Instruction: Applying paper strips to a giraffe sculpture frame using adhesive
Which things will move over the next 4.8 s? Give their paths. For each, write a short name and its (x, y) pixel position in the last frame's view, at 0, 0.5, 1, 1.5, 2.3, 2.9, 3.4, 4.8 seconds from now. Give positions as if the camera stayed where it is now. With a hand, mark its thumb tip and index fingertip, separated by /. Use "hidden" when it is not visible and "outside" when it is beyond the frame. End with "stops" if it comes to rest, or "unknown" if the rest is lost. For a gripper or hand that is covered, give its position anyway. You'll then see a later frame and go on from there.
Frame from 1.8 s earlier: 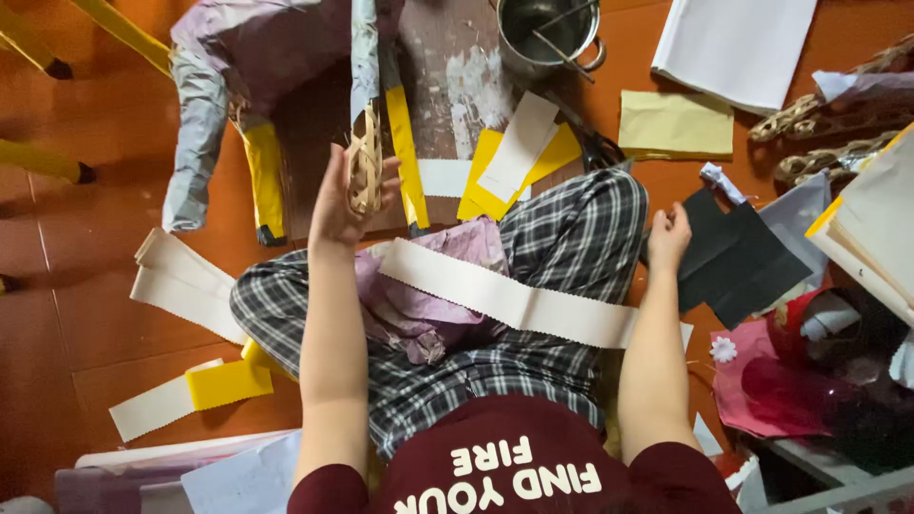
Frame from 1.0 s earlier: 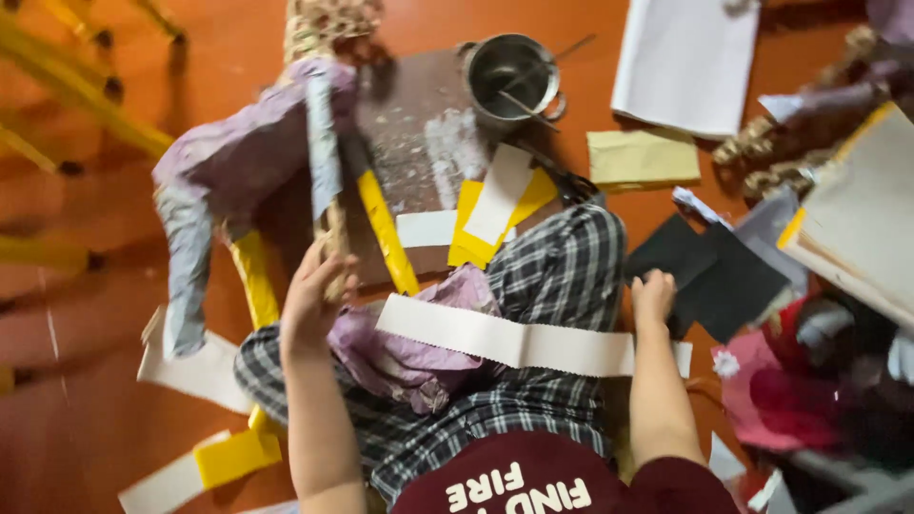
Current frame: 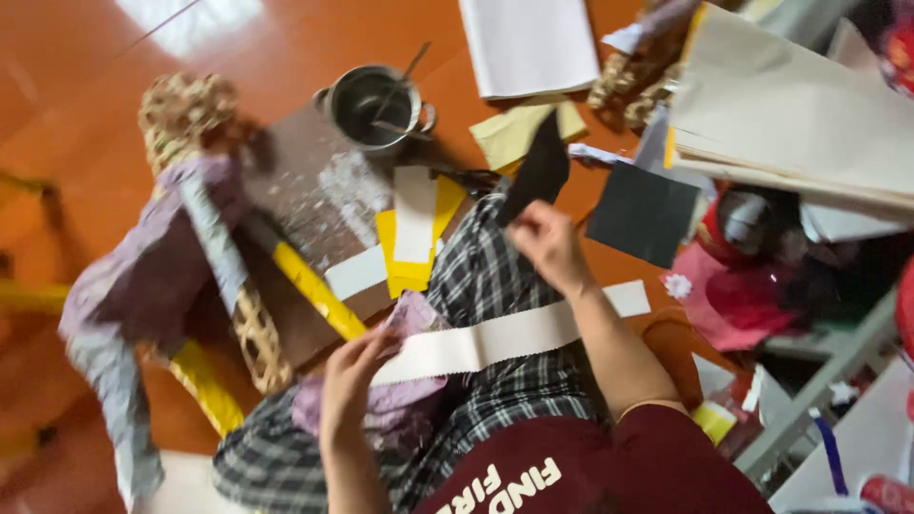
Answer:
black paper square: (538, 168) (356, 280) (334, 321) (360, 338) (408, 314) (409, 325) (354, 356) (333, 355)
black paper square: hidden hidden hidden hidden (572, 269) (456, 305) stops
left hand: (380, 340)/(390, 333) (339, 313)/(340, 308) (328, 365)/(326, 363) (331, 357)/(336, 344) (374, 343)/(371, 352) (376, 352)/(374, 358) (328, 381)/(302, 387) (297, 380)/(315, 366)
right hand: (516, 233)/(509, 228) outside (363, 301)/(358, 284) (381, 307)/(381, 312) (643, 231)/(666, 194) (557, 224)/(563, 204) (384, 341)/(369, 312) (363, 319)/(335, 275)

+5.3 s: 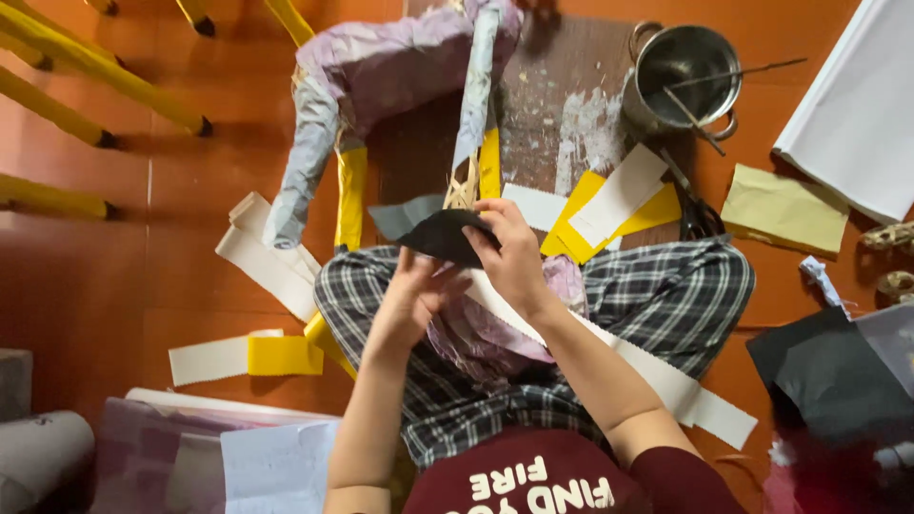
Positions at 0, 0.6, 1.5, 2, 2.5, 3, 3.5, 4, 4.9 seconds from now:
paper-covered bamboo giraffe sculpture: (404, 71) (399, 77) (401, 66) (405, 68) (392, 88) (388, 85) (384, 72) (385, 65) (389, 53)
black paper square: (443, 234) (451, 240) (479, 239) (475, 250) (463, 255) (465, 243) (450, 246) (458, 251) (459, 249)
long yellow paper strip with white back: (614, 357) (614, 357) (614, 357) (614, 357) (614, 357) (511, 337) (513, 308) (538, 278) (627, 156)
left hand: (426, 259)/(414, 229) (461, 220)/(433, 201) (501, 228)/(482, 214) (501, 241)/(480, 226) (487, 241)/(478, 233) (478, 232)/(475, 220) (474, 231)/(459, 225) (486, 229)/(467, 222) (486, 223)/(473, 217)
right hand: (460, 227)/(466, 226) (461, 223)/(470, 207) (476, 251)/(487, 242) (485, 237)/(497, 224) (475, 238)/(469, 232) (498, 316)/(498, 282) (504, 283)/(513, 288) (541, 249)/(538, 224) (624, 106)/(612, 84)

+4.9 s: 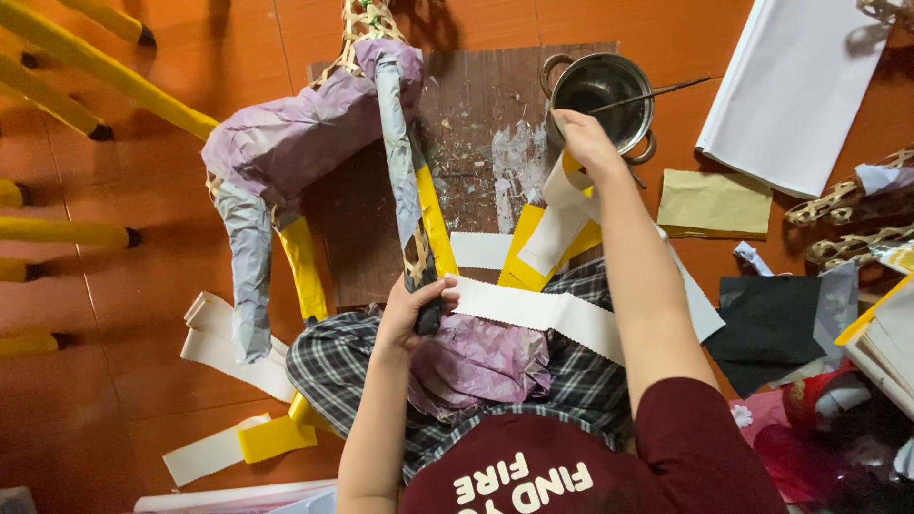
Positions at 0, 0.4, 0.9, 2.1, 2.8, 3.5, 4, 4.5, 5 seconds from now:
paper-covered bamboo giraffe sculpture: (314, 136) (318, 139) (321, 150) (341, 154) (330, 150) (344, 144) (341, 147) stops
black paper square: (426, 306) (419, 318) (428, 353) stops
long yellow paper strip with white back: (574, 193) (534, 285) (478, 285) (504, 291) (501, 286) (369, 251) (485, 217) (492, 228) (470, 224)
left hand: (446, 282)/(432, 275) (388, 253)/(425, 253) (397, 290)/(403, 290) (454, 301)/(427, 274) (419, 293)/(427, 269) (358, 230)/(291, 220) (439, 261)/(412, 230) (446, 274)/(417, 254) (455, 290)/(407, 248)
right hand: (565, 136)/(550, 114) (473, 304)/(457, 265) (436, 340)/(430, 301) (463, 295)/(464, 289) (432, 268)/(453, 235) (426, 257)/(446, 236) (461, 257)/(470, 276) (467, 271)/(454, 286) (416, 253)/(419, 232)

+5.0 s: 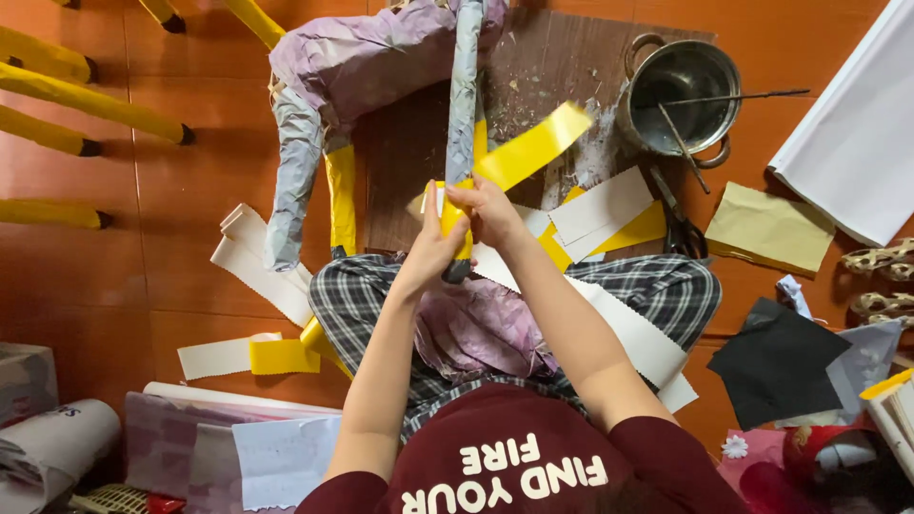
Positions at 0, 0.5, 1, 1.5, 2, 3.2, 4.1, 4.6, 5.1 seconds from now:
long yellow paper strip with white back: (507, 164) (418, 198) (396, 141) (494, 165) (487, 175) (487, 156) (450, 166) (442, 173) (455, 193)
left hand: (480, 225)/(440, 178) (409, 183)/(364, 141) (369, 88)/(311, 38) (461, 180)/(430, 158) (473, 192)/(450, 171) (478, 170)/(449, 134) (449, 59)/outside (469, 130)/(441, 104) (495, 170)/(448, 102)
right hand: (447, 192)/(454, 173) (447, 192)/(460, 165) (429, 220)/(457, 165) (483, 176)/(482, 187) (500, 200)/(495, 187) (476, 161)/(476, 176) (456, 115)/(465, 112) (465, 136)/(461, 148) (463, 90)/(445, 108)

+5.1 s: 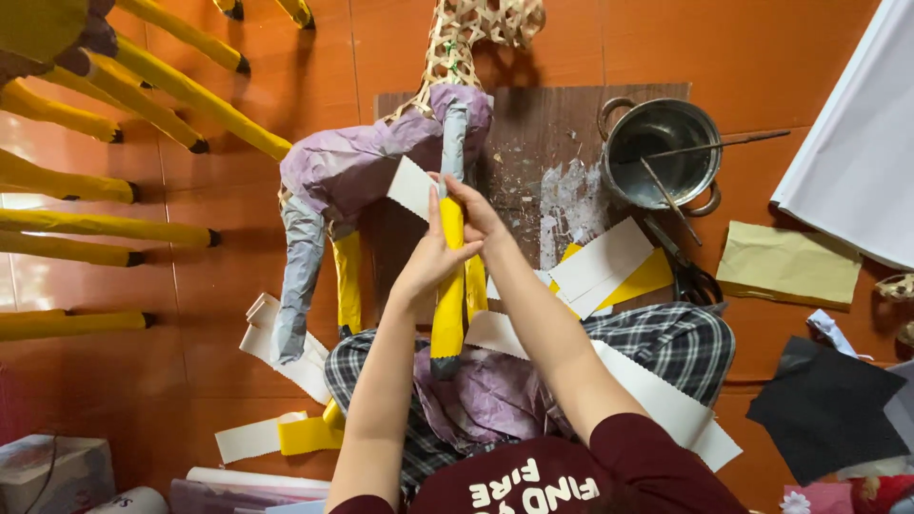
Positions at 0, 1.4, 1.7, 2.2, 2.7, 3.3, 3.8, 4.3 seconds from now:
thin glue brush stick: (671, 201) (476, 232) (465, 224) (486, 213) (647, 207) stops
left hand: (483, 243)/(434, 184) (413, 183)/(429, 165) (398, 183)/(433, 169) (427, 191)/(433, 171) (406, 173)/(414, 148) (469, 239)/(433, 206) (462, 235)/(434, 209) (459, 238)/(424, 211)
right hand: (449, 167)/(435, 184) (504, 274)/(491, 252) (503, 265)/(488, 243) (513, 248)/(499, 226) (567, 199)/(558, 203) (473, 166)/(470, 179) (457, 178)/(450, 194) (467, 161)/(442, 176)

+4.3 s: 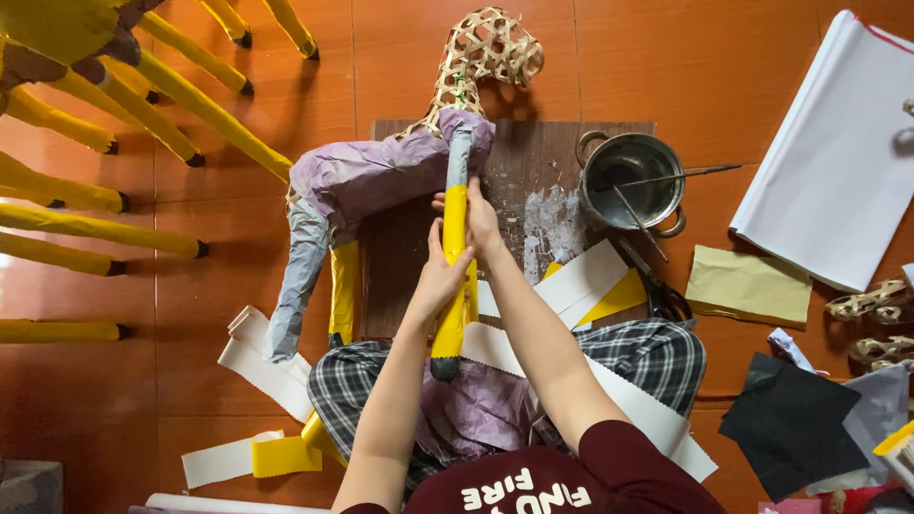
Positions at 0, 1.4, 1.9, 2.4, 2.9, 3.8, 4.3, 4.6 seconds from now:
paper-covered bamboo giraffe sculpture: (388, 171) (466, 179) (456, 188) (456, 188) (409, 172) (400, 164) (412, 165) (425, 154)
black paper square: (794, 424) (794, 424) (820, 375) (632, 355) (517, 348) (518, 341) (522, 349) (515, 330)
long yellow paper strip with white back: (453, 268) (601, 167) stops
left hand: (470, 248)/(435, 222) (446, 328)/(444, 304) (427, 336)/(441, 317) (493, 346)/(520, 331) (490, 329)/(490, 320) (486, 330)/(493, 326) (489, 326)/(494, 325) (468, 321)/(476, 310)
right hand: (477, 177)/(452, 191) (706, 313)/(715, 304) (737, 369)/(775, 361) (576, 364)/(581, 376) (431, 331)/(405, 294) (418, 319)/(415, 288) (447, 318)/(448, 271) (474, 298)/(463, 276)

